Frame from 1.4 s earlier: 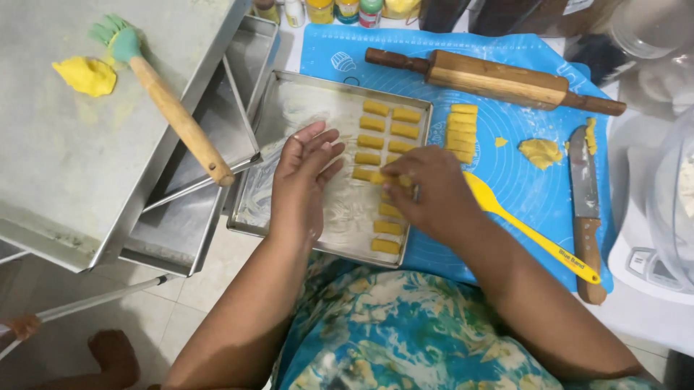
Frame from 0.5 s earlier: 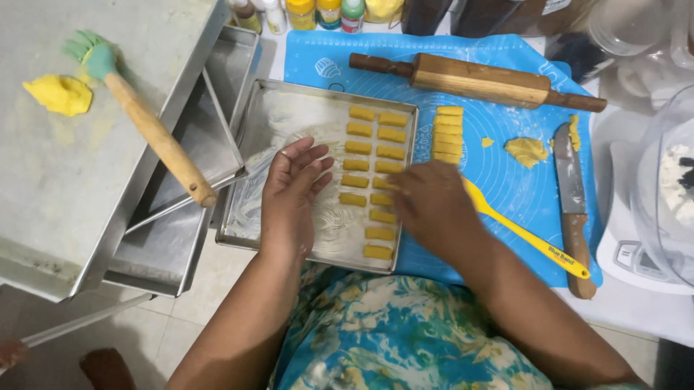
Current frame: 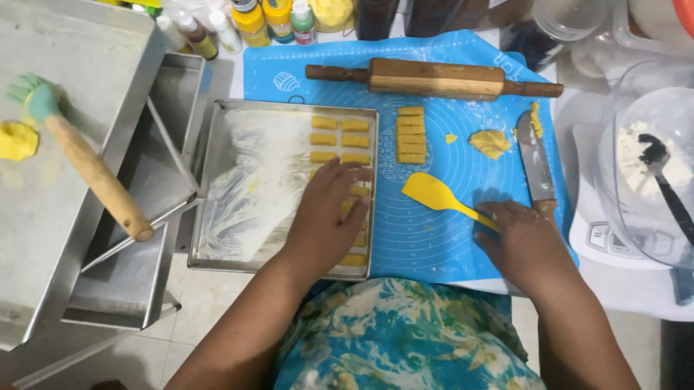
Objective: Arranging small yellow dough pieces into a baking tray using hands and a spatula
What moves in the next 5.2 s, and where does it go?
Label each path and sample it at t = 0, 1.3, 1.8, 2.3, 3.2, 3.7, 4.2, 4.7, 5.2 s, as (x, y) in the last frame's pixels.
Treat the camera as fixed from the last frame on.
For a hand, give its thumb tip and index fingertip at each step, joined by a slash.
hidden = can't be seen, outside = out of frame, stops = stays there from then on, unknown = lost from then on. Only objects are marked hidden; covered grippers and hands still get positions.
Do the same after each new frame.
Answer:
yellow silicone spatula: (466, 210) (487, 206) stops
wooden-handled knife: (541, 190) (541, 190) (543, 193) (539, 194) (533, 225) (535, 228) (530, 228) (536, 229) (420, 182)
ragged yellow dough scrap: (537, 121) (537, 121) (537, 121) (529, 124) (487, 137) (502, 140) hidden hidden hidden
left hand: (364, 199)/(373, 176) (407, 227)/(400, 198) (405, 228)/(400, 195) (405, 229)/(401, 195) (495, 182)/(502, 137) (513, 213)/(522, 149) (510, 211)/(522, 148) (417, 127)/(461, 100) (336, 150)/(350, 132)
right hand: (479, 236)/(479, 206) (497, 236)/(493, 204) (530, 237)/(540, 203) (531, 240)/(557, 198) (539, 277)/(560, 224) (550, 266)/(543, 232) (559, 269)/(538, 239) (539, 255)/(545, 240) (426, 217)/(434, 170)

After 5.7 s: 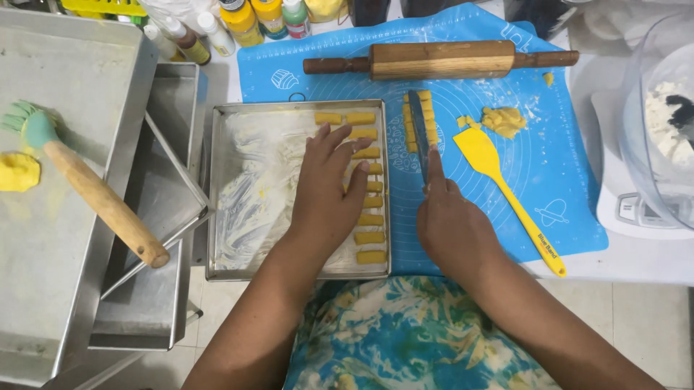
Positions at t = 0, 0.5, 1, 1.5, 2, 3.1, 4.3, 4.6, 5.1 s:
yellow silicone spatula: (507, 192) (507, 192) (507, 192) (507, 192) (507, 192) (507, 192) (485, 210) (469, 197) (444, 179)
wooden-handled knife: (424, 165) (421, 162) (419, 164) (417, 163) (418, 165) (559, 163) stops
thin yellow dough strip: hidden hidden (406, 126) (406, 126) (407, 129) (394, 148) stops
left hand: (365, 164)/(370, 141) (366, 167)/(370, 144) (372, 170)/(376, 146) (368, 171)/(374, 147) (371, 177)/(374, 154) (404, 194)/(408, 171) (436, 246)/(420, 206) stops
right hand: (430, 201)/(434, 156) (429, 202)/(433, 153) (427, 207)/(429, 156) (420, 208)/(425, 155) (423, 196)/(432, 152) (552, 206)/(559, 162) (510, 240)/(489, 205) (496, 229)/(474, 203) (464, 209)/(450, 185)

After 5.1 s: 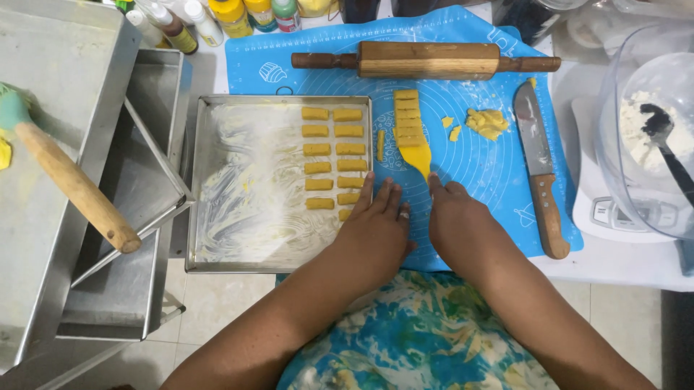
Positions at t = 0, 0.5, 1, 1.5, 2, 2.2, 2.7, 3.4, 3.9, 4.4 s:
yellow silicone spatula: (428, 178) (418, 149) (447, 173) (458, 208) stops
small yellow dough piece: (406, 94) (406, 94) (406, 94) (406, 94) (406, 94) (396, 90) (394, 147) (413, 193) (415, 199) (408, 205)
small yellow dough piece: (410, 141) (411, 134) (428, 147) (432, 195) stops
small yellow dough piece: (409, 132) (409, 125) (424, 138) (425, 188) stops
small yellow dough piece: (408, 122) (408, 116) (419, 128) (417, 181) stops
pair of yellow dough pieces: (407, 108) (406, 103) (411, 113) (404, 171) stops
left hand: (415, 243)/(406, 208) (414, 245)/(406, 207) (412, 240)/(405, 207) (373, 178)/(377, 168) (342, 186)/(357, 175) (323, 187)/(338, 173) (347, 177)/(352, 148) (406, 194)/(400, 170) (409, 198)/(406, 178) (391, 187)/(402, 173)
right hand: (447, 208)/(435, 184) (430, 176)/(426, 151) (453, 189)/(445, 156) (466, 222)/(454, 203) (415, 103)/(410, 81) (405, 101)/(403, 85) (408, 147)/(393, 129) (417, 198)/(412, 163) (419, 208)/(417, 169) (420, 207)/(416, 168)

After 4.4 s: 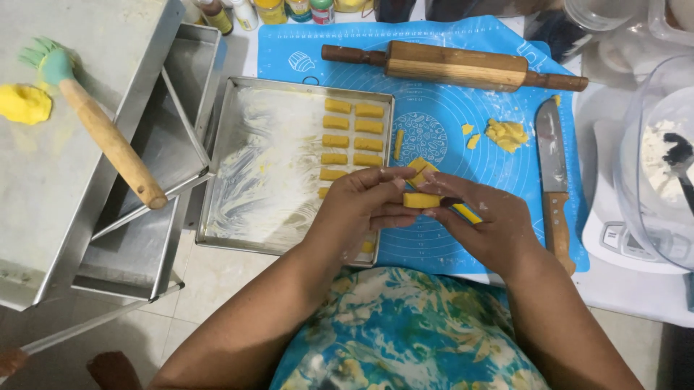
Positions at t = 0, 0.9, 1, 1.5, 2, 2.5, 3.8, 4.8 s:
small yellow dough piece: (421, 200) (362, 179) (354, 182) (326, 208) stops
left hand: (405, 184)/(416, 172) (356, 169)/(345, 138) (322, 157)/(316, 135) (299, 173)/(295, 148) (305, 169)/(301, 143) (335, 166)/(331, 140) (453, 220)/(448, 173) (423, 188)/(429, 159)
right hand: (430, 207)/(431, 168) (373, 184)/(369, 166) (364, 187)/(362, 170) (338, 212)/(339, 205) (352, 202)/(353, 199) (431, 221)/(458, 165) (440, 235)/(476, 158) (444, 212)/(474, 155)

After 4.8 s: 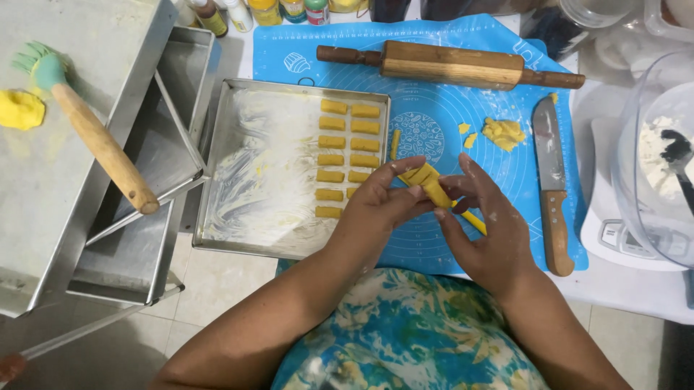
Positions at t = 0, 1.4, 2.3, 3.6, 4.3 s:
small yellow dough piece: (437, 194) (354, 197) (315, 226) hidden (319, 227)
left hand: (418, 188)/(424, 158) (313, 157)/(305, 126) (296, 160)/(287, 131) (413, 194)/(411, 162) (428, 195)/(420, 153)
right hand: (440, 212)/(468, 154) (371, 209)/(373, 150) (331, 233)/(309, 205) (439, 217)/(471, 146) (421, 230)/(432, 167)

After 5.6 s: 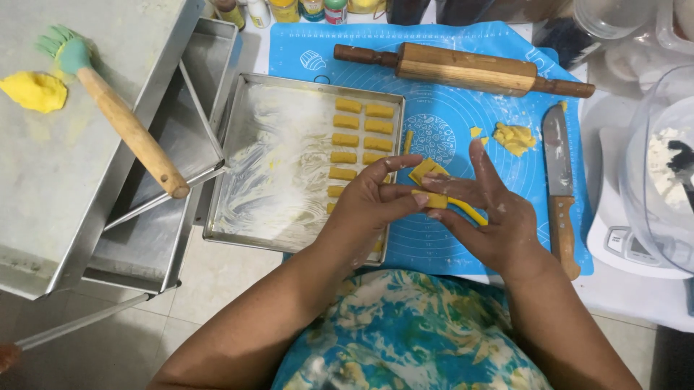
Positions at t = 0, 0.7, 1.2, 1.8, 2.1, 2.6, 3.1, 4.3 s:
small yellow dough piece: (430, 199) (403, 179) (331, 244) stops
left hand: (426, 202)/(422, 160) (391, 173)/(384, 137) (307, 157)/(295, 129) (311, 159)/(301, 129) (319, 159)/(309, 129) (342, 153)/(335, 122) (389, 169)/(385, 141) (436, 190)/(423, 153)
right hand: (433, 211)/(478, 139) (410, 190)/(437, 122) (341, 252)/(317, 208) (350, 244)/(322, 211) (347, 245)/(318, 216) (432, 201)/(469, 141) (437, 195)/(476, 138) (435, 195)/(467, 143)

